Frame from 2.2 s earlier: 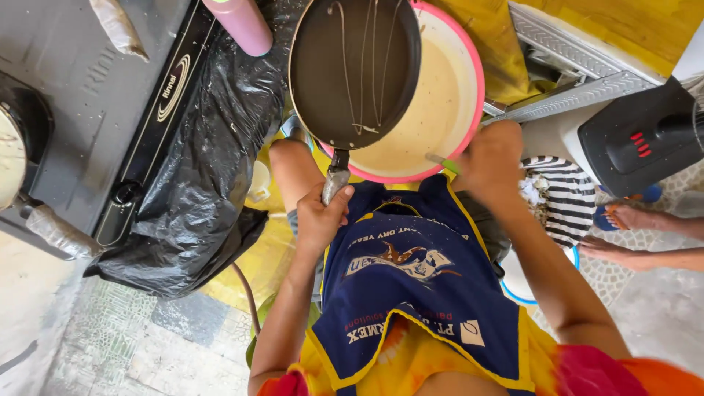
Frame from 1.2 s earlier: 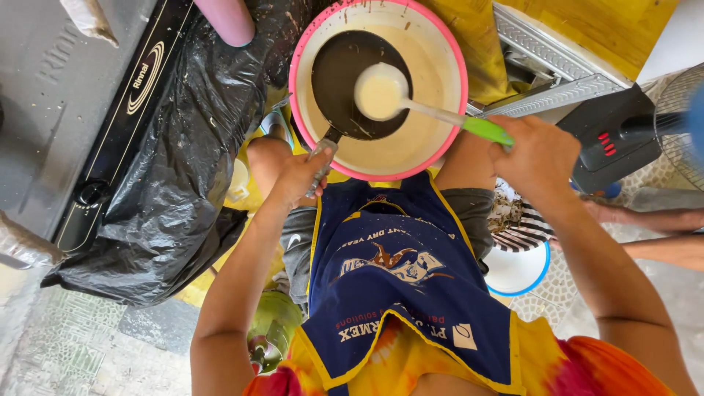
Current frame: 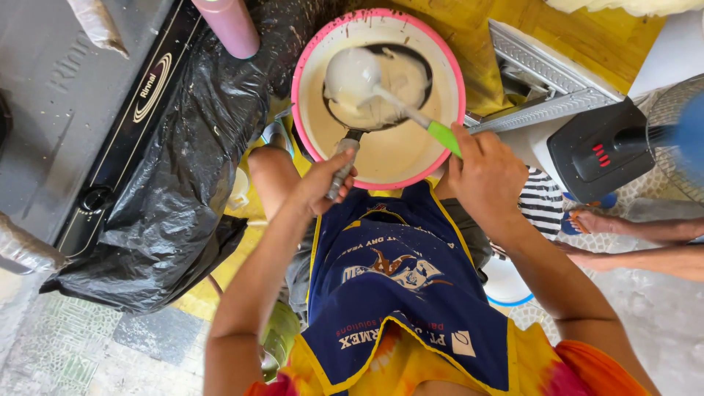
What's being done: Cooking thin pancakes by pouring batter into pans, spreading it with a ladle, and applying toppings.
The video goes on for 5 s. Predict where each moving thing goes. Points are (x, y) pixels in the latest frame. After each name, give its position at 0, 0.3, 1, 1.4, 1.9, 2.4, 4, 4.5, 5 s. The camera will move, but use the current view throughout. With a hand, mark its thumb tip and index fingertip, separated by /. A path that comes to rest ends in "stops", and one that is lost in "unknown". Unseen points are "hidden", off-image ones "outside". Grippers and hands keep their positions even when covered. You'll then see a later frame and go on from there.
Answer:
black frying pan with wrapped handle: (380, 90) (389, 113) (406, 93) (372, 83) (381, 113) (371, 102) outside outside outside
black frying pan with wrapped handle: (28, 246) (28, 246) (28, 246) (28, 246) (28, 246) (28, 246) outside outside outside
ladle with green handle: (405, 108) (414, 105) (458, 89) (444, 132) (422, 167) (409, 172) (431, 174) stops
left hand: (351, 150)/(354, 174) (357, 172)/(346, 186) (362, 186)/(358, 197) (320, 175)/(294, 181) (324, 177)/(304, 187) (322, 177)/(320, 177) (8, 228)/(29, 227) unknown
right hand: (461, 150)/(457, 128) (461, 150)/(467, 127) (502, 146)/(516, 126) (479, 168)/(485, 155) (439, 182)/(435, 173) (372, 191)/(372, 166) (491, 74)/(454, 58) outside outside

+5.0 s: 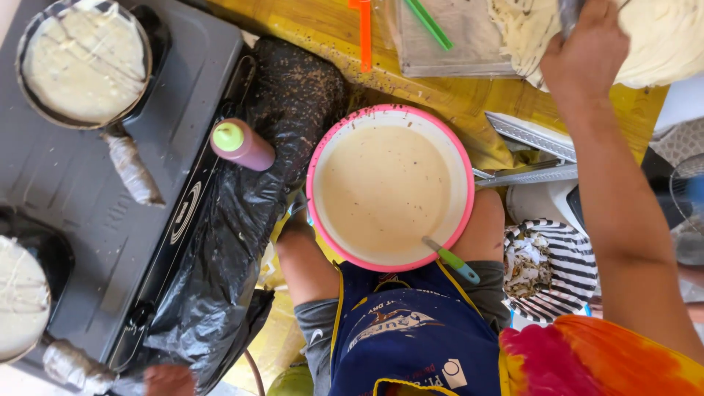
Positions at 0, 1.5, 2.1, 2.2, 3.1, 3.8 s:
black frying pan with wrapped handle: (569, 13) (397, 218) (361, 209) (313, 204) (345, 200) (349, 193)
ladle with green handle: (447, 255) (447, 255) (447, 255) (447, 255) (446, 250) (477, 224)
squeeze bottle of chocolate sauce with green cap: (243, 145) (416, 219) (418, 194) (372, 165) (237, 164) (237, 164)
right hand: (557, 39)/(573, 17) (403, 252)/(411, 206) (380, 198)/(399, 165) (348, 166)/(355, 135) (469, 257)/(470, 265) (547, 245)/(528, 218)

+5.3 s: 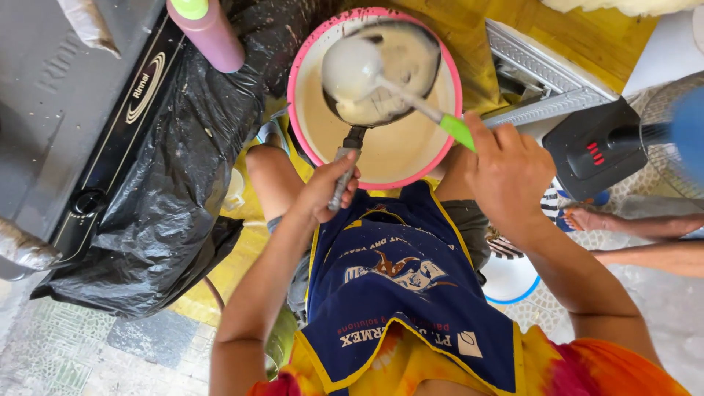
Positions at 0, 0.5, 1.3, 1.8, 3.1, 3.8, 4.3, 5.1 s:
black frying pan with wrapped handle: (383, 74) (406, 106) (415, 90) (394, 82) (398, 92) (397, 98) (387, 111) (372, 83)
ladle with green handle: (416, 101) (450, 89) (458, 92) (475, 116) (464, 58) (433, 86) (432, 149) (403, 166)
left hand: (353, 154)/(357, 175) (370, 189)/(359, 199) (378, 193)/(372, 204) (364, 187)/(359, 198) (364, 192)/(361, 204) (364, 188)/(358, 201) (321, 185)/(302, 181) (334, 176)/(318, 170)
right hand: (488, 138)/(472, 118) (499, 142)/(504, 120) (515, 140)/(516, 122) (545, 163)/(541, 144) (514, 118)/(513, 99) (476, 136)/(487, 117) (461, 168)/(467, 168) (386, 173)/(386, 151)

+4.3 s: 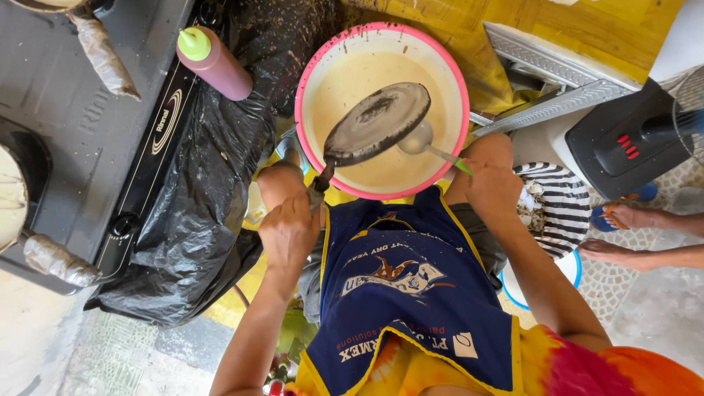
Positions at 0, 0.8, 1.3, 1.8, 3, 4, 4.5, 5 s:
black frying pan with wrapped handle: (377, 124) (370, 98) (325, 71) outside (123, 66) stops
black frying pan with wrapped handle: (101, 51) (101, 51) outside outside outside (168, 163) (353, 138) (338, 126)
ladle with green handle: (440, 153) (410, 173) (426, 174) (441, 175) stops
squeeze bottle of chocolate sauce with green cap: (216, 64) (216, 64) (216, 64) (216, 64) (216, 64) (217, 38) (375, 116) (403, 140)
left hand: (319, 200)/(301, 197) (335, 189)/(320, 183) (308, 173)/(305, 190) (94, 21)/(121, 43) (268, 170)/(280, 185) (237, 253)/(247, 266) (342, 218)/(340, 234) (327, 217)/(334, 232)
right hand: (465, 172)/(472, 172) (383, 183)/(382, 162) (42, 29)/(50, 41) outside outside (212, 63)/(220, 12) (377, 155)/(380, 107) (387, 161)/(394, 118)

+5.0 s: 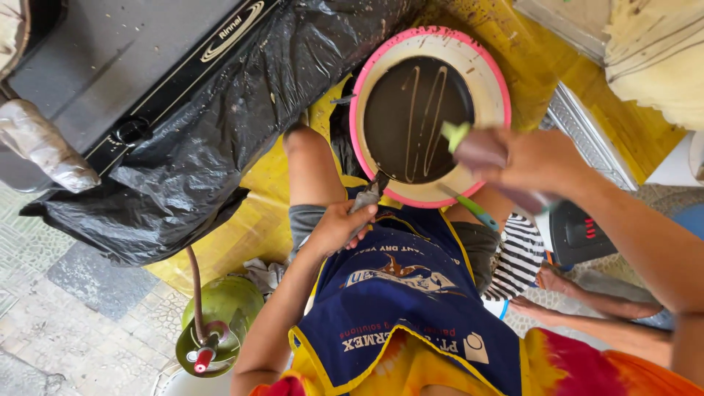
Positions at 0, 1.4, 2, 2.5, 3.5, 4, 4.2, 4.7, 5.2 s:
black frying pan with wrapped handle: (418, 120) (420, 121) (437, 103) (414, 95) (468, 136) (441, 123) (465, 137) (455, 146) (445, 132)
ladle with green handle: (464, 202) (522, 166) (496, 143) (504, 113) (517, 139) (504, 156) (472, 182) (461, 199) hidden
squeeze bottle of chocolate sauce with green cap: (497, 163) outside stops
left hand: (372, 205)/(369, 221) (364, 186)/(338, 186) (382, 155)/(374, 173) (373, 180)/(379, 194) (405, 204)/(395, 212) (380, 187)/(360, 189) (378, 191)/(362, 193) (369, 194)/(366, 189) (365, 188)/(363, 193)
right hand: (471, 176)/(483, 137) (562, 191)/(564, 190) (553, 197)/(552, 174) (559, 173)/(560, 150) (549, 204)/(562, 186) (539, 210)/(544, 193) (507, 217)/(504, 207) (464, 224)/(463, 199) (314, 205)/(313, 189)

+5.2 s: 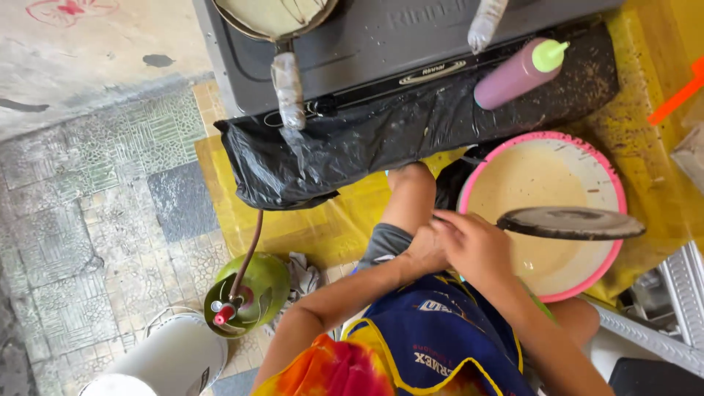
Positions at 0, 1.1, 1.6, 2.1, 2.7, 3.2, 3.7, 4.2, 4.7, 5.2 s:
black frying pan with wrapped handle: (275, 11) (616, 87) outside outside (386, 57) (418, 140) (534, 232) (546, 228) (309, 98) (487, 184)
black frying pan with wrapped handle: (570, 223) outside outside stops
ladle with green handle: hidden (539, 305) (539, 305) (539, 305) (539, 305) (539, 305) (539, 305) (539, 305) (535, 296) (532, 287)
squeeze bottle of chocolate sauce with green cap: (517, 75) (517, 75) (517, 75) (517, 75) (517, 75) (558, 88) (606, 252) (618, 308) (506, 93) (494, 80)
left hand: (461, 238)/(456, 241) (280, 73)/(296, 87) (273, 69)/(295, 79) (312, 146)/(334, 173) (446, 243)/(439, 215) (393, 237)/(379, 253) (472, 276)/(452, 279) (482, 273)/(461, 277) (350, 246)/(345, 251) (431, 260)/(408, 262)
right hand: (432, 224)/(437, 211) (639, 247)/(596, 219) outside outside (438, 214)/(432, 208) (562, 81)/(592, 68) (567, 262)/(604, 245) (589, 285)/(610, 278) (483, 103)/(536, 74) (529, 301)/(534, 292)

